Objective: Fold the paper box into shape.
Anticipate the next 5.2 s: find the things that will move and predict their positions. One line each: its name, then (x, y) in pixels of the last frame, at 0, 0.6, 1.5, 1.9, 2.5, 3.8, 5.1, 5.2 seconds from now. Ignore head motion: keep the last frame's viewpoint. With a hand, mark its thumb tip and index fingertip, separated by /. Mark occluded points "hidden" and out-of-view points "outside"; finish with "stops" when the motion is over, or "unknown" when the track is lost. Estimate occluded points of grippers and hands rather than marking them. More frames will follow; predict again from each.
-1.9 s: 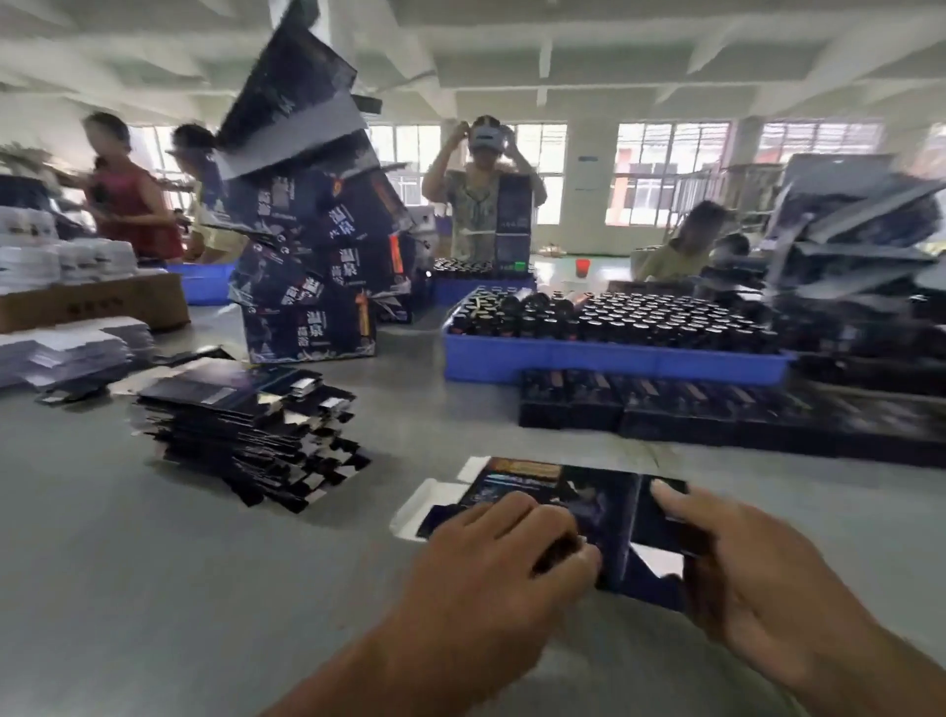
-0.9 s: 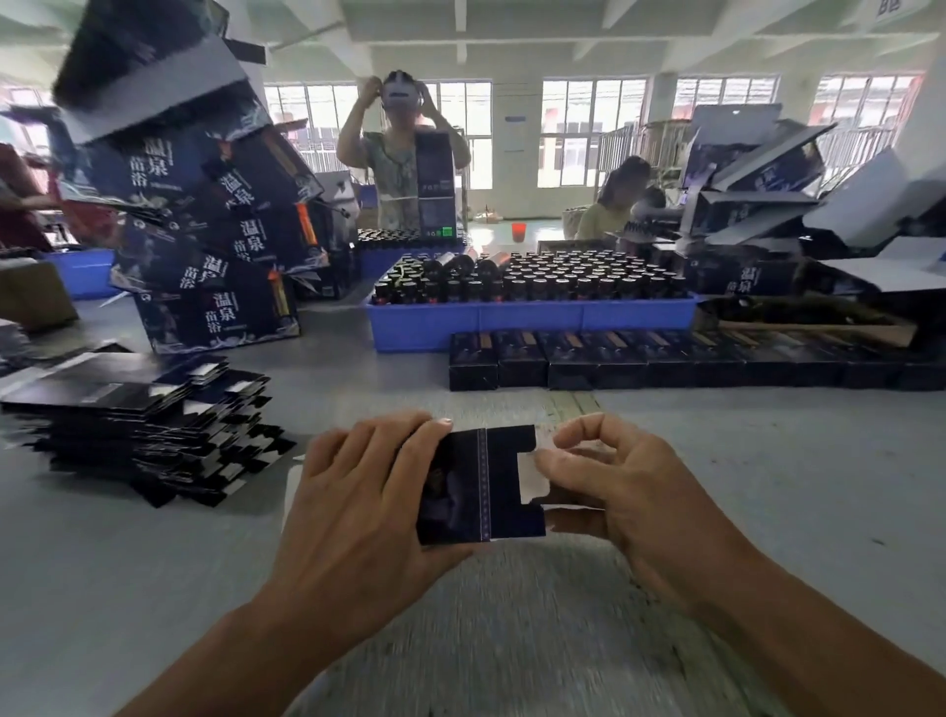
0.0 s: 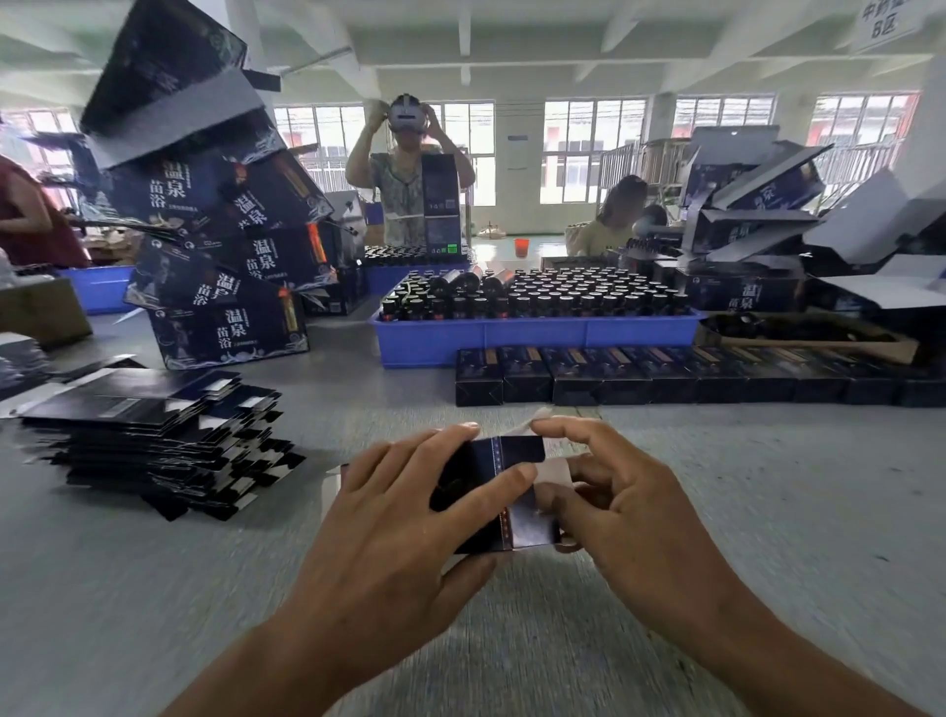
dark navy paper box: (458, 491) (453, 480) (448, 477) (454, 484) (458, 482) (470, 486) (492, 518) (492, 518)
left hand: (495, 552)/(516, 454) (470, 543)/(488, 459) (455, 545)/(483, 459) (468, 540)/(499, 478) (472, 533)/(491, 460) (493, 543)/(484, 416) (463, 497)/(430, 414) (464, 499)/(435, 419)
right hand: (534, 486)/(525, 422) (530, 488)/(537, 403) (482, 585)/(482, 433) (506, 521)/(504, 470) (526, 482)/(514, 449) (512, 489)/(504, 460) (550, 482)/(546, 428) (550, 481)/(548, 433)

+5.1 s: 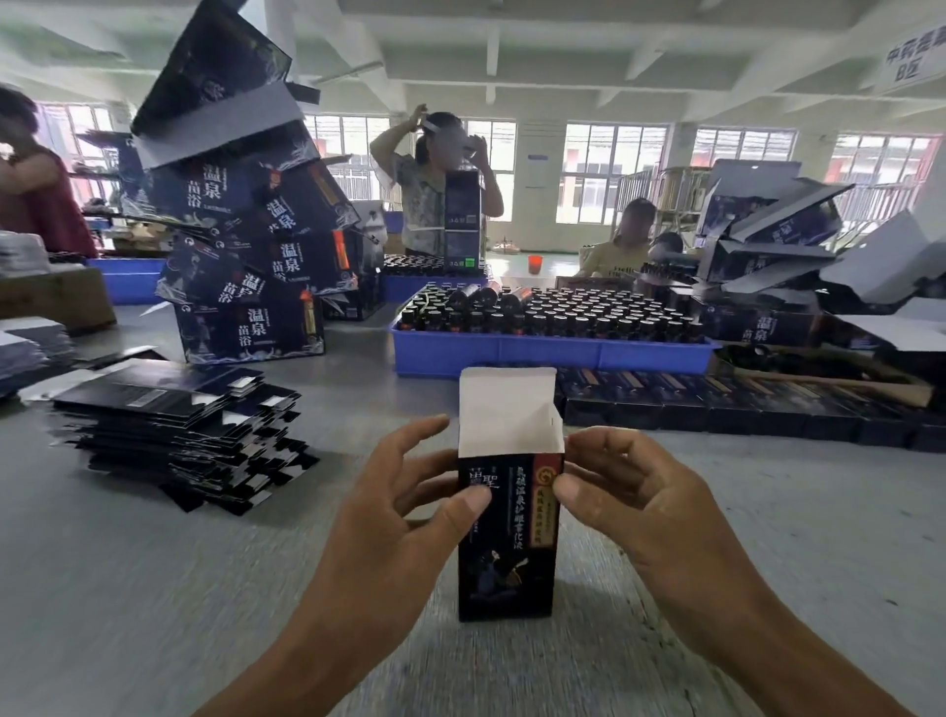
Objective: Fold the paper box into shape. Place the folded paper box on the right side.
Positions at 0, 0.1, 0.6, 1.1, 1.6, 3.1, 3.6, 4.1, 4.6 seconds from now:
dark navy paper box: (508, 532) (510, 532) (512, 536) (514, 545) (511, 547) (504, 523) (439, 509) (420, 444) (439, 384)
left hand: (481, 509)/(452, 426) (482, 512)/(458, 431) (485, 506)/(491, 446) (478, 486)/(494, 460) (476, 481)/(495, 460) (492, 529)/(473, 417) (384, 470)/(356, 422) (376, 499)/(387, 485) (403, 483)/(399, 448)
right hand: (569, 501)/(566, 448) (569, 500)/(568, 453) (565, 489)/(543, 422) (568, 492)/(566, 459) (583, 474)/(563, 425) (531, 530)/(548, 426) (476, 598)/(467, 501) (431, 473)/(432, 429) (437, 399)/(456, 376)

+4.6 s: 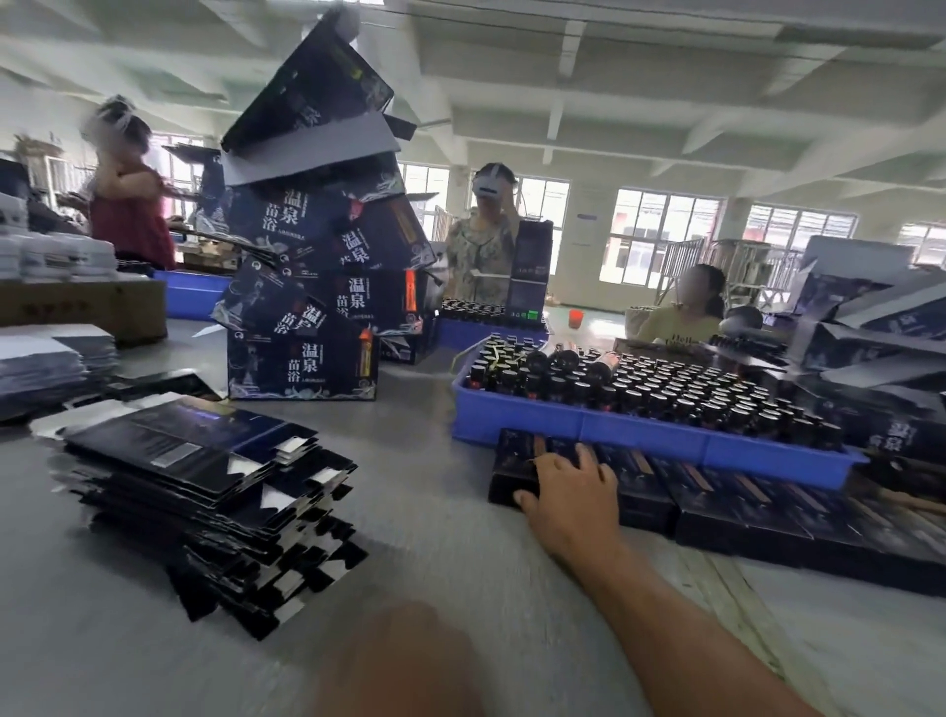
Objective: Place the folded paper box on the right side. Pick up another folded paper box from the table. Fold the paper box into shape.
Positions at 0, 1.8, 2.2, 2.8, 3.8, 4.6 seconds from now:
dark navy paper box: (180, 441) (183, 443) (175, 448) (363, 518) outside outside
left hand: (488, 631)/(480, 568) (122, 499)/(158, 393) (155, 507)/(196, 438) (432, 548)/(464, 518) outside/(612, 625) outside/(754, 681)

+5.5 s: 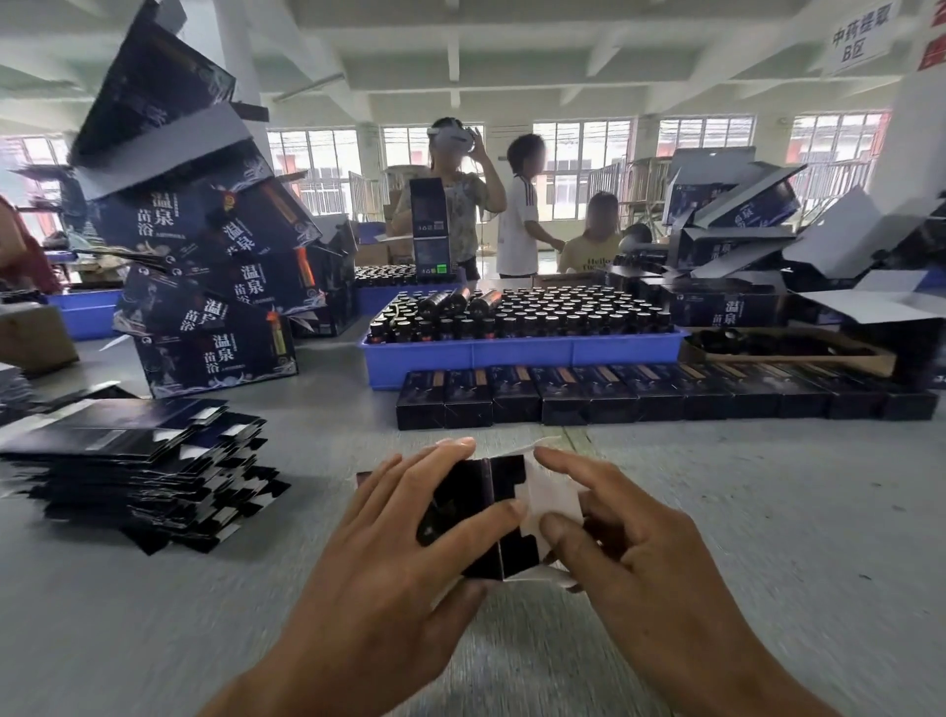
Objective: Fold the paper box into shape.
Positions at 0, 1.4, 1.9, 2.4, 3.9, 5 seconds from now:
dark navy paper box: (461, 514) (461, 515) (459, 507) (474, 524) (488, 534) (497, 560)
left hand: (483, 580)/(513, 495) (465, 584)/(507, 499) (460, 571)/(501, 498) (504, 577)/(496, 459) (454, 507)/(422, 426) (474, 521)/(467, 460)
right hand: (541, 523)/(529, 450) (512, 557)/(500, 505) (538, 546)/(531, 468) (526, 538)/(524, 504) (485, 590)/(498, 531) (548, 502)/(530, 441)

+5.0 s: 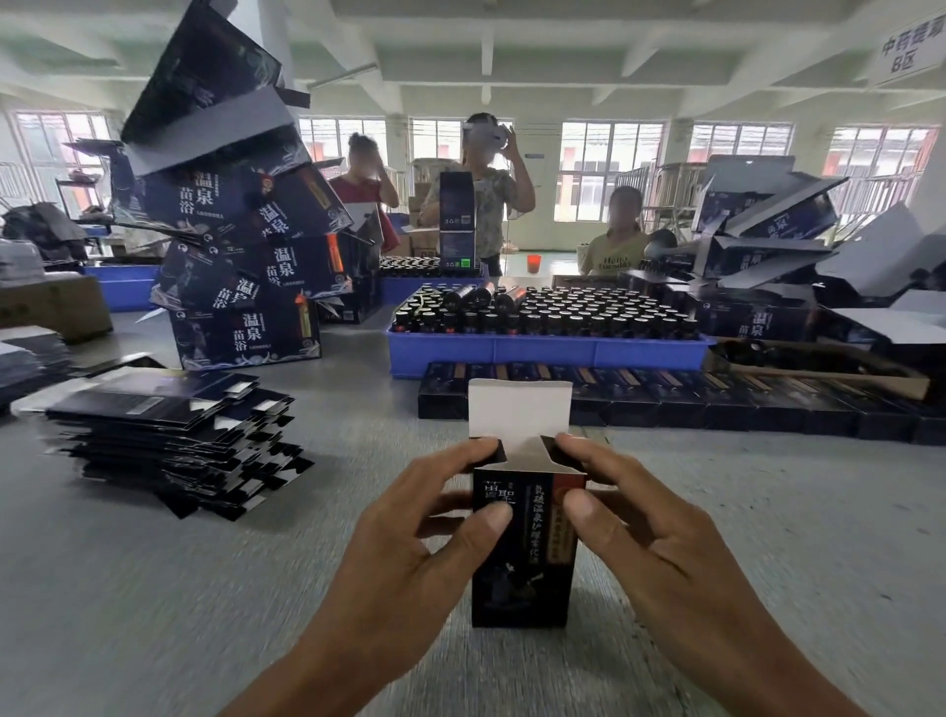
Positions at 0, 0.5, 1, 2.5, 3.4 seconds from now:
left hand: (503, 505)/(499, 446) (485, 488)/(506, 464) (483, 485)/(504, 459) (484, 484)/(503, 443) (492, 512)/(464, 411)
right hand: (578, 492)/(564, 432) (587, 506)/(579, 470) (587, 508)/(561, 458) (590, 495)/(564, 455) (544, 528)/(562, 432)

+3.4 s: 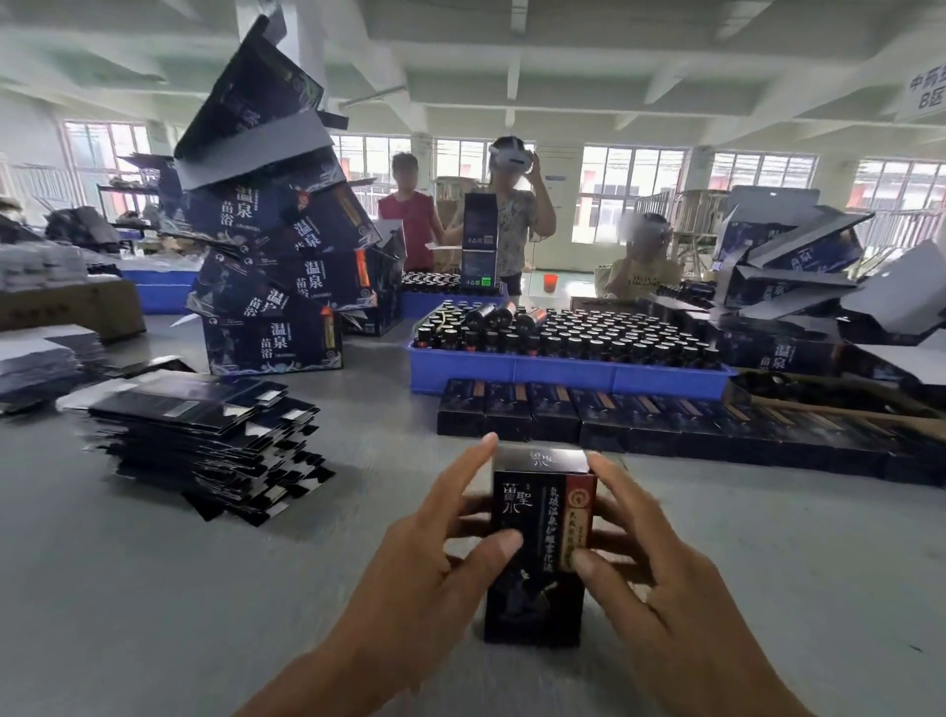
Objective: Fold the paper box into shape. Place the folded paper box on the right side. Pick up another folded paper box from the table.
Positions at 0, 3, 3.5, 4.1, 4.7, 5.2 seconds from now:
dark navy paper box: (538, 550) (417, 402) stops
dark navy paper box: (180, 401) hidden hidden (326, 380) (557, 537) (544, 545)

